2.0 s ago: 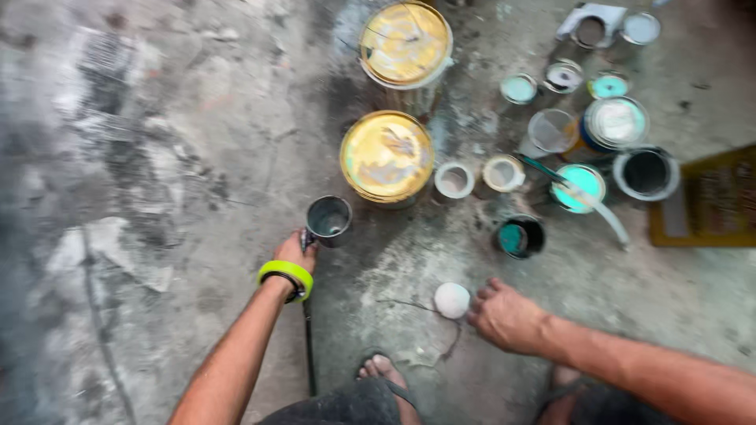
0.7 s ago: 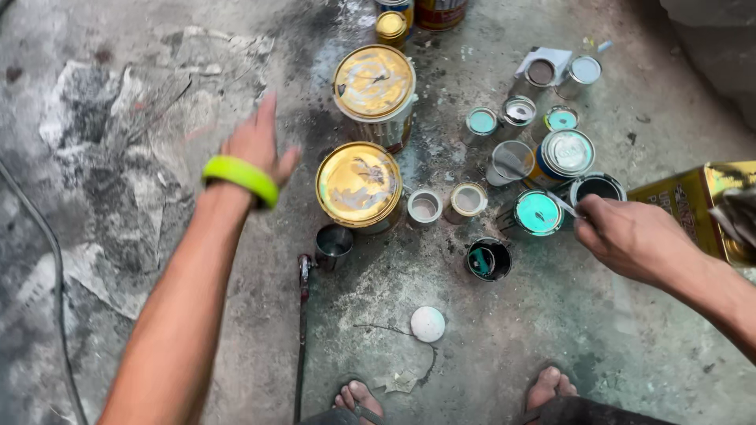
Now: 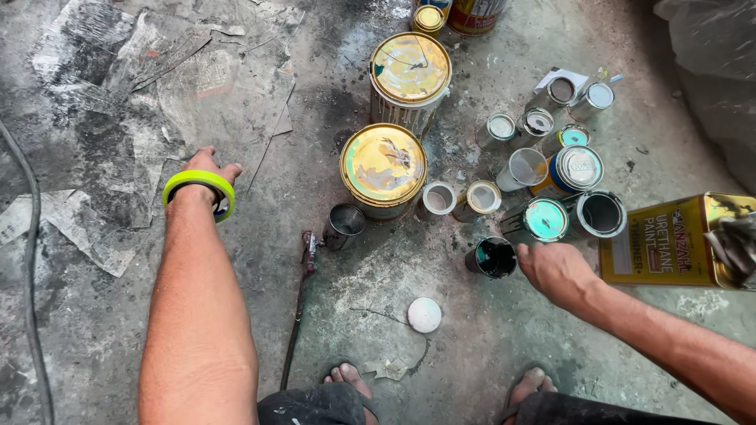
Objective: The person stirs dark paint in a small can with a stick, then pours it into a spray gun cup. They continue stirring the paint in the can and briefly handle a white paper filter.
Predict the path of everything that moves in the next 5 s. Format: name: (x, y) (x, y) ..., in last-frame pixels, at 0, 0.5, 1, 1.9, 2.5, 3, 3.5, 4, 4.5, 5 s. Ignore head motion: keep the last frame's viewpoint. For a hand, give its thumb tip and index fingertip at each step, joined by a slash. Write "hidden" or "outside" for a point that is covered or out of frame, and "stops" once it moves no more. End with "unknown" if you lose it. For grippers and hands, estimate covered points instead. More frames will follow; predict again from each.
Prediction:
left hand: (238, 172)/(208, 149) (253, 167)/(226, 143) (252, 165)/(224, 142) (253, 164)/(232, 145) (254, 169)/(237, 154) (254, 168)/(238, 153) (256, 168)/(244, 157) stops
right hand: (520, 255)/(534, 263) (515, 251)/(528, 257) stops

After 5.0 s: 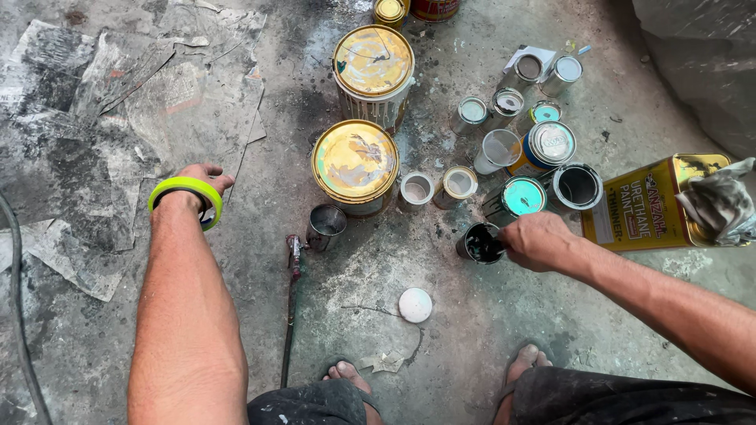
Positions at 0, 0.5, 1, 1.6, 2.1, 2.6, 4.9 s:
long white stirring stick: (497, 243) (495, 246) (509, 254) (552, 207) (557, 209) (556, 207) (579, 202)
left hand: (232, 181)/(220, 172) (231, 178)/(218, 169) (231, 177)/(219, 169) (232, 177)/(220, 167) (235, 179)/(224, 171) (237, 179)/(226, 171) (600, 246)/(615, 232)
right hand: (507, 244)/(508, 238) (505, 246)/(507, 239) (514, 260)/(526, 251) (507, 242)/(514, 243) (507, 239)/(514, 241) (508, 239)/(505, 238) (510, 229)/(508, 231)

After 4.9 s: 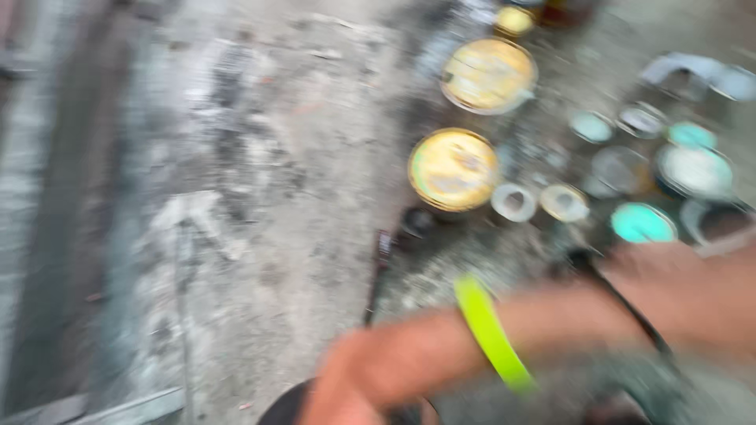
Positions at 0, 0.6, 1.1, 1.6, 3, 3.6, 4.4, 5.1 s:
long white stirring stick: (723, 244) (696, 251) (701, 264) (698, 254) (693, 334) (677, 329) (696, 357) (682, 339)
left hand: (739, 299)/outside (329, 211)/(327, 213) (333, 189)/(329, 189) (332, 189)/(326, 189) (477, 132)/(466, 132) (593, 245)/(591, 245) (595, 250)/(598, 250) (538, 152)/(532, 149)
right hand: (619, 262)/(617, 263) (620, 276)/(621, 274) (618, 285)/(610, 284) (620, 272)/(614, 267) (704, 348)/(695, 329) (673, 338)/(665, 321) (709, 377)/(698, 354) (694, 359)/(687, 337)

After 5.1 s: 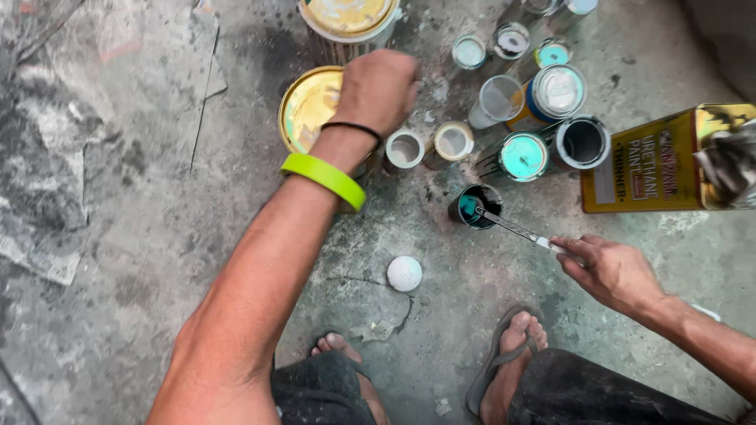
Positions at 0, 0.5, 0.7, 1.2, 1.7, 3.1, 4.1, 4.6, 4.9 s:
long white stirring stick: (553, 247) (573, 162) (570, 114) (590, 156) (581, 162) (586, 162) (586, 162) hidden hidden
paint-stained white paper filter: outside outside outside outside outside outside outside outside (188, 109)
left hand: (414, 82)/(408, 79) (229, 65)/(220, 64) (182, 82)/(174, 81) (161, 119)/(149, 113) (209, 96)/(200, 91) (366, 115)/(342, 63) (391, 137)/(372, 76) (379, 84)/(361, 39) (79, 158)/(153, 96)
right hand: (562, 262)/(556, 244) (575, 175)/(575, 156) (573, 125)/(569, 110) (591, 145)/(587, 145) (586, 149)/(595, 148) (568, 71)/(558, 69) outside outside (229, 96)/(226, 85)

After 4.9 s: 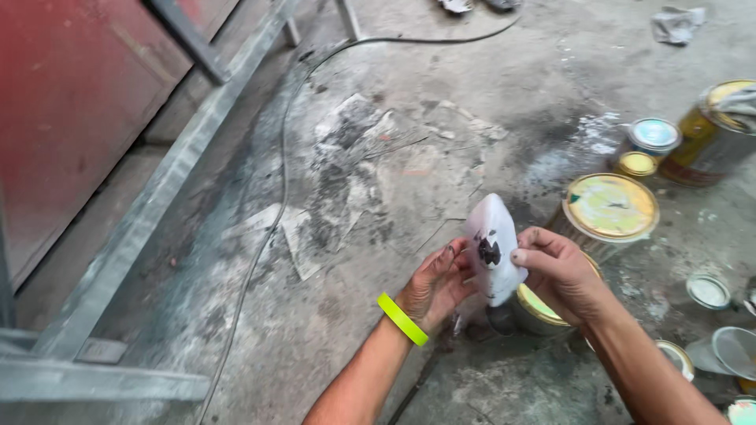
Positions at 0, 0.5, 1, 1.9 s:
paint-stained white paper filter: (494, 249) (442, 259) (416, 328) (451, 284)
left hand: (447, 252)/(482, 236) (383, 298)/(403, 289) (241, 296)/(277, 253) (422, 292)/(412, 279)
right hand: (521, 253)/(520, 246) (453, 270)/(446, 263) (426, 318)/(425, 318) (471, 288)/(460, 277)

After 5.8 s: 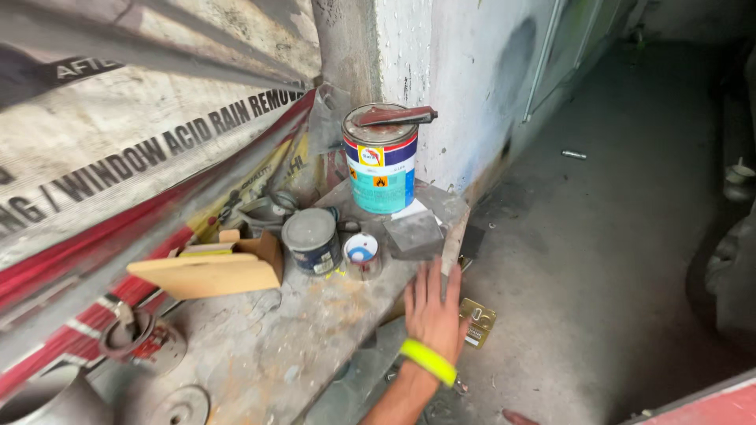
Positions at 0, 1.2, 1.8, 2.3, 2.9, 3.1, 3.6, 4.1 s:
clean white paper filter: hidden (418, 221) (483, 273) outside outside outside outside hidden
left hand: (464, 327)/(449, 272) (404, 212)/(394, 201) (453, 275)/(445, 264) outside outside outside outside unknown
right hand: (503, 404)/(496, 389) (444, 225)/(438, 216) (516, 263)/(503, 262) outside outside outside outside unknown

